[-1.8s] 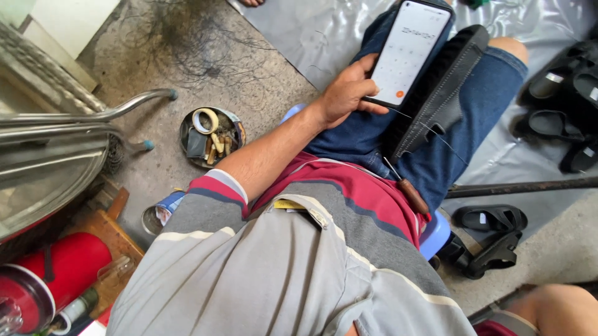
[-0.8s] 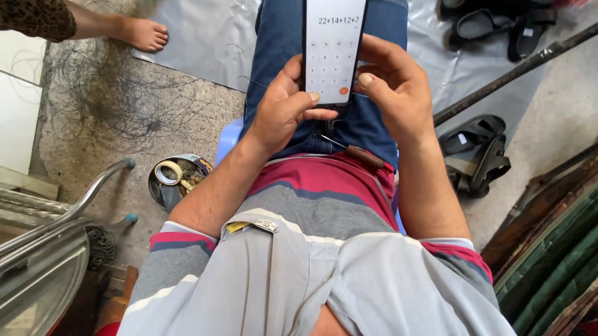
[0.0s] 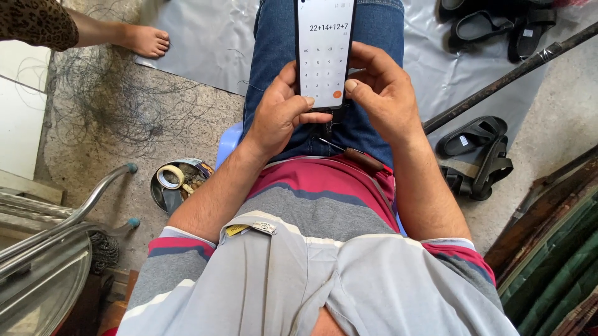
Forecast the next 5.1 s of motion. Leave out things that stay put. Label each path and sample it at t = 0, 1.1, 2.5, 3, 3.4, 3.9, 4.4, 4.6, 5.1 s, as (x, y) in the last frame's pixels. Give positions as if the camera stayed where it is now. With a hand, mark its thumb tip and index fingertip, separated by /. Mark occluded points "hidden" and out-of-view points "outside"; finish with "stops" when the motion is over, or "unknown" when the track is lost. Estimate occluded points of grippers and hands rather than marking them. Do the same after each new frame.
left hand: (311, 100)/(318, 62) (306, 96)/(309, 56) (310, 102)/(317, 58) (313, 105)/(322, 61) (313, 105)/(321, 62) (315, 87)/(321, 60) (308, 73)/(322, 62) (306, 74)/(321, 61) (309, 78)/(325, 64)
right hand: (347, 82)/(346, 47) (353, 80)/(351, 47) (333, 81)/(349, 34) (325, 86)/(345, 47) (342, 85)/(347, 48) (344, 86)/(347, 49) (341, 88)/(344, 53) stops

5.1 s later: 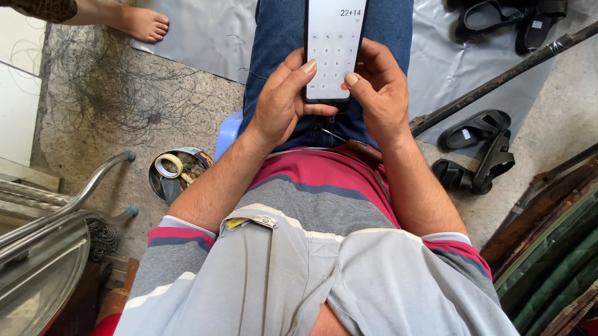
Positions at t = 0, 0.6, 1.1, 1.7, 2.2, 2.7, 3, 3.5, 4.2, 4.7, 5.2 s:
left hand: (314, 65)/(330, 51) (321, 74)/(327, 50) (325, 78)/(327, 50) (318, 89)/(324, 49) (320, 90)/(325, 48) (326, 70)/(324, 52) (321, 78)/(324, 53) (322, 90)/(327, 51) (312, 91)/(315, 48) (318, 96)/(326, 52) (314, 97)/(321, 48)
right hand: (349, 76)/(352, 44) (351, 76)/(353, 43) (349, 77)/(352, 41) (352, 76)/(355, 39) (353, 74)/(353, 40) (344, 80)/(345, 45) (347, 80)/(347, 46) (364, 61)/(366, 25) (341, 78)/(344, 64) (358, 57)/(357, 32) (346, 77)/(352, 41)

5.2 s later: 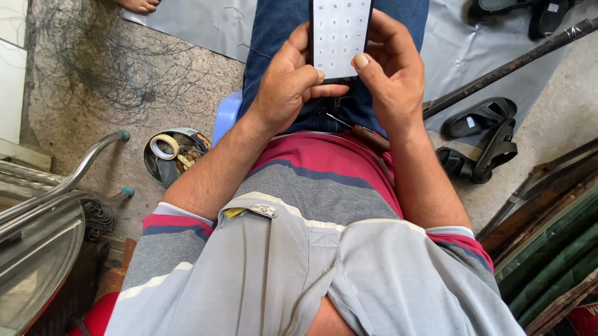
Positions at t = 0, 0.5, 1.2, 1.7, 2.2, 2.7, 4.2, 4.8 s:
black smartphone: (341, 18) (352, 17) (350, 18) (344, 19) (349, 21) (350, 17) (415, 77) (405, 80)
left hand: (323, 78)/(332, 22) (327, 85)/(340, 23) (327, 85)/(337, 22) (324, 85)/(334, 23) (325, 86)/(337, 26) (333, 79)/(343, 27) (359, 51)/outside (361, 50)/outside
right hand: (360, 56)/(369, 14) (341, 58)/(375, 9) (347, 54)/(372, 8) (352, 63)/(369, 19) (354, 52)/(365, 24) (353, 74)/(379, 21) (398, 85)/(423, 89) (400, 102)/(408, 97)

